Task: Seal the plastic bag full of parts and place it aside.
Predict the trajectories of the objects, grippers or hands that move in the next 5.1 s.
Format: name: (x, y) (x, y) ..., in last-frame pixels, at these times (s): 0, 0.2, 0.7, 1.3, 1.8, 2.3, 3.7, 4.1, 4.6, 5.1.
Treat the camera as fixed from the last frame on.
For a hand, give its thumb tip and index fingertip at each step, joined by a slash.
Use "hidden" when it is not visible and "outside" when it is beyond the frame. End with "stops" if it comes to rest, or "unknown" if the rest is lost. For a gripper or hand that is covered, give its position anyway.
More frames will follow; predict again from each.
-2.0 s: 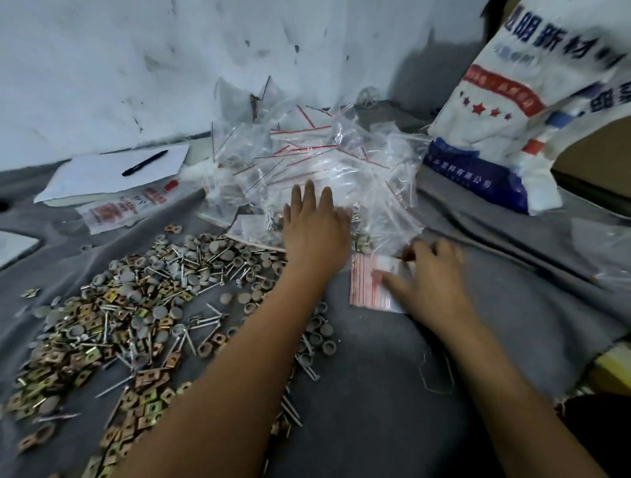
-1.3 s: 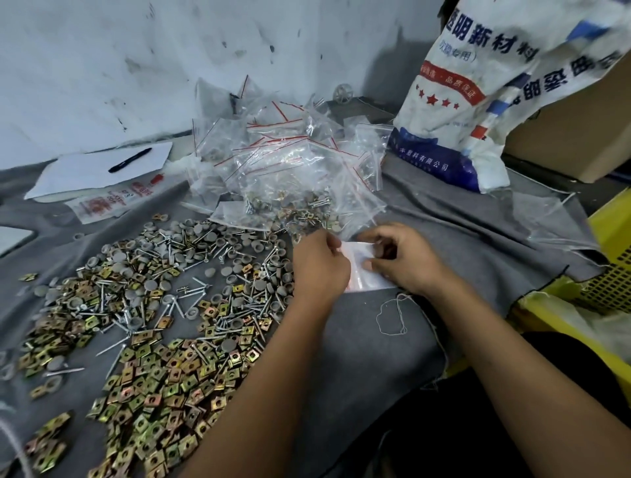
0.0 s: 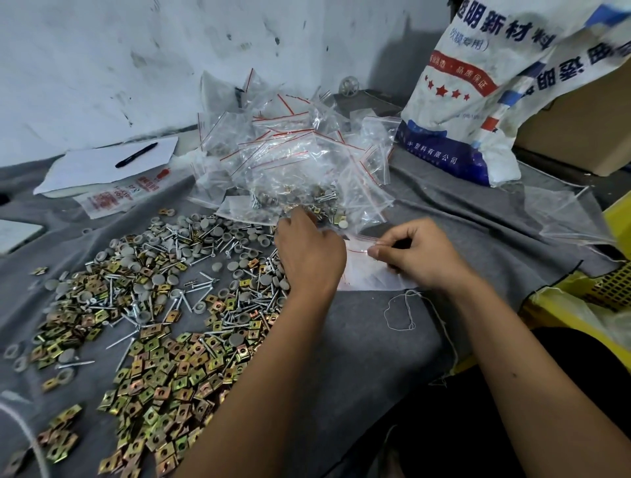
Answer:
small clear zip bag: (369, 258) (365, 251) (405, 240) (479, 201) (266, 227) (146, 247) (164, 247) (164, 252) (167, 245) (114, 252)
left hand: (323, 232)/(314, 218) (325, 223)/(315, 210) (379, 258)/(372, 236) (386, 248)/(362, 224) (243, 231)/(225, 217) (117, 251)/(73, 258) (168, 265)/(167, 279) (129, 272)/(127, 281) (137, 279)/(127, 281) (81, 260)/(84, 265)
right hand: (368, 251)/(375, 257) (368, 238)/(385, 254) (411, 239)/(415, 232) (485, 186)/(486, 189) (292, 196)/(286, 206) (153, 263)/(163, 265) (168, 251)/(178, 282) (188, 252)/(205, 277) (205, 253)/(214, 262) (193, 289)/(201, 280)

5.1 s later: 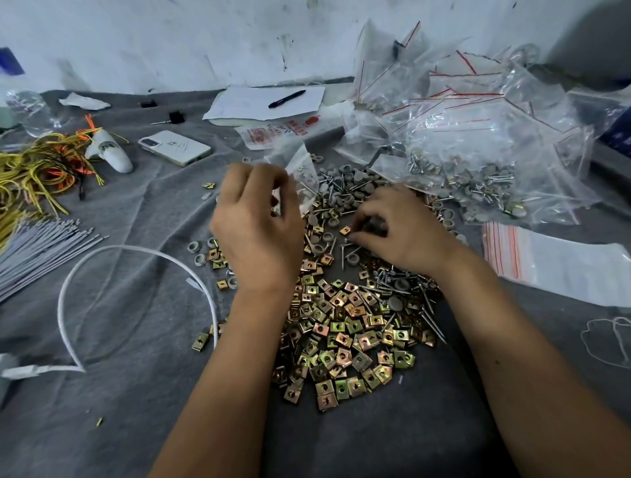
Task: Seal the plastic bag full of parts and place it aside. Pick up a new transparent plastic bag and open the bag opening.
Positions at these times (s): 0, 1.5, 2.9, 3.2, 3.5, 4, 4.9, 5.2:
small clear zip bag: (300, 179) (329, 203) (324, 210) (306, 213) (306, 209) (321, 205) (310, 207) (317, 208)
silver screw: hidden hidden (357, 253) (341, 251) (325, 250) (330, 211) hidden hidden
grey plastic washer cap: hidden hidden hidden hidden hidden hidden (332, 241) (340, 199)
left hand: (281, 177)/(280, 184) (324, 204)/(320, 216) (307, 193)/(311, 214) (286, 190)/(291, 217) (286, 191)/(290, 217) (314, 193)/(314, 215) (291, 194)/(298, 215) (306, 191)/(306, 214)
right hand: (347, 237)/(355, 232) (347, 212)/(349, 205) (353, 202)/(346, 184) (337, 243)/(325, 226) (335, 248)/(332, 238) (337, 209)/(343, 203) (339, 246)/(348, 243) (351, 198)/(353, 191)

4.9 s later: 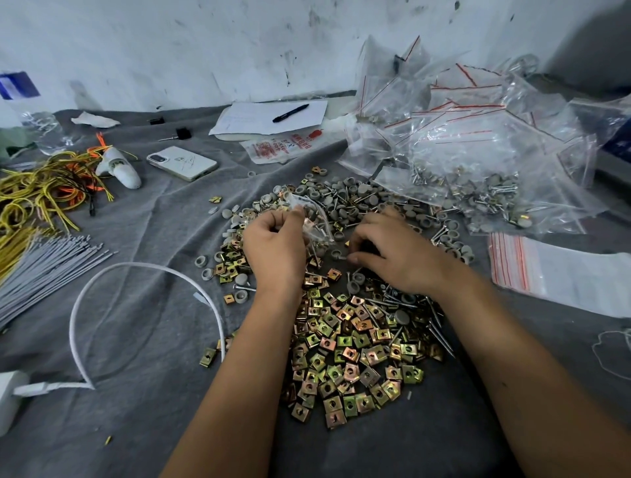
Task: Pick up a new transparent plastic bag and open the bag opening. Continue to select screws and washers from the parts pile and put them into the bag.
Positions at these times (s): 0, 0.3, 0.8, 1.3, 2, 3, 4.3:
small clear zip bag: (314, 221) (322, 221) (327, 223) (318, 222) (331, 223) (323, 223) (332, 224)
grey plastic washer cap: (337, 254) (344, 213) hidden hidden hidden hidden hidden
silver screw: (361, 265) (361, 265) (361, 265) (358, 264) (342, 223) hidden hidden
grey plastic washer cap: hidden hidden hidden hidden hidden (355, 259) (347, 214)
left hand: (296, 208)/(303, 229) (310, 205)/(311, 227) (315, 210)/(321, 228) (304, 209)/(309, 228) (321, 212)/(325, 233) (307, 209)/(312, 229) (323, 211)/(327, 231)
right hand: (344, 259)/(353, 256) (355, 212)/(357, 205) (345, 223)/(346, 211) (361, 265)/(369, 262) (340, 227)/(352, 221) (351, 261)/(350, 253) (347, 223)/(346, 203)

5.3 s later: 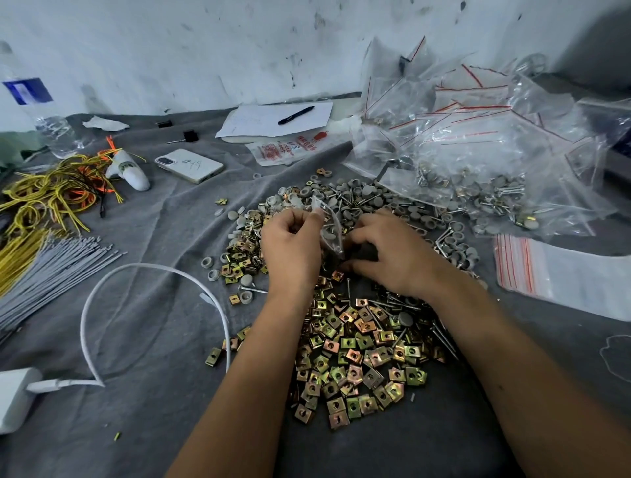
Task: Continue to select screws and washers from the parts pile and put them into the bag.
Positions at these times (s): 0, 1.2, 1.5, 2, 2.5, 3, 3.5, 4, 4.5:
grey plastic washer cap: hidden (377, 237) (378, 236) (341, 217) hidden hidden hidden hidden hidden
left hand: (317, 209)/(321, 231) (319, 212)/(325, 229) (315, 213)/(321, 231) (323, 214)/(327, 231) (320, 213)/(325, 230) (319, 214)/(324, 232) (326, 214)/(330, 233) (302, 209)/(303, 226) (314, 209)/(320, 228)
right hand: (339, 265)/(340, 252) (361, 215)/(361, 207) (373, 231)/(378, 219) (342, 222)/(347, 209) (364, 237)/(367, 231) (376, 259)/(382, 255) (357, 222)/(356, 212) (356, 249)/(356, 244) (358, 244)/(357, 230)

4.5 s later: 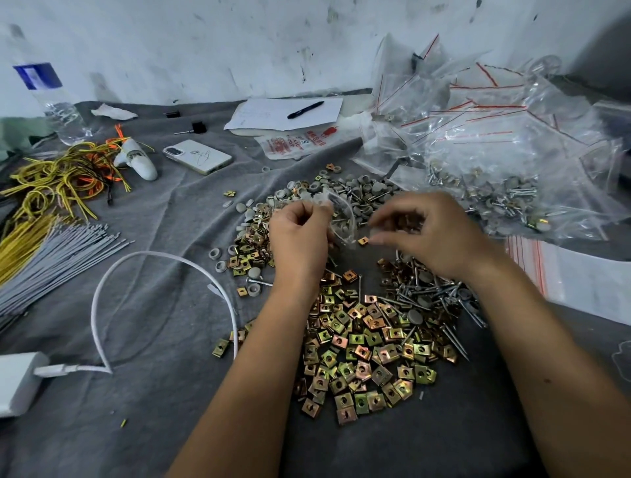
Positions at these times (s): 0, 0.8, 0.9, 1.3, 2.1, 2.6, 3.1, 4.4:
small clear zip bag: (339, 219) (340, 221) (341, 219) (352, 224) stops
brass square clip nut: (385, 264) (381, 264) (376, 249) (356, 216) hidden hidden hidden hidden
left hand: (325, 204)/(330, 223) (323, 205)/(327, 224) (324, 205)/(329, 224) (342, 207)/(343, 229) (340, 209)/(343, 230) (336, 208)/(340, 229) stops
right hand: (369, 240)/(368, 226) (373, 270)/(376, 258) (372, 255)/(372, 246) (364, 222)/(357, 205) (364, 222)/(360, 206) (380, 233)/(378, 222) (388, 281)/(388, 270) (374, 290)/(380, 278)

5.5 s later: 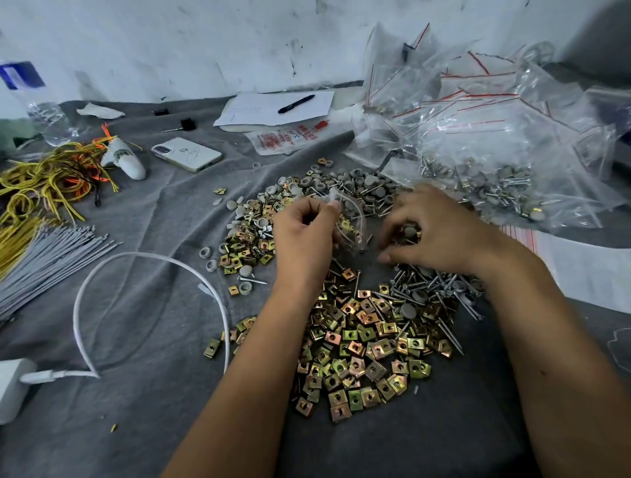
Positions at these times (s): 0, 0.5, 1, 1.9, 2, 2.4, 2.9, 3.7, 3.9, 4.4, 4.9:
small clear zip bag: (348, 222) (351, 221) (352, 221) (357, 238) (355, 238) (353, 237) (385, 202) (349, 222) (349, 224) (351, 226) (377, 193)
left hand: (332, 204)/(335, 225) (336, 204)/(339, 224) (337, 204)/(339, 225) (342, 219)/(332, 232) (339, 220)/(329, 230) (341, 217)/(335, 230) (362, 204)/(355, 203) (329, 182)/(326, 181) (317, 178)/(317, 182) (287, 174)/(320, 189) (371, 217)/(370, 228)
right hand: (376, 260)/(383, 249) (375, 199)/(381, 190) (368, 201)/(374, 194) (364, 209)/(349, 199) (363, 210)/(348, 196) (361, 219)/(355, 200) (401, 173)/(398, 175) (370, 201)/(373, 199) (369, 205)/(370, 204) (345, 210)/(352, 217) (362, 138)/(362, 144)

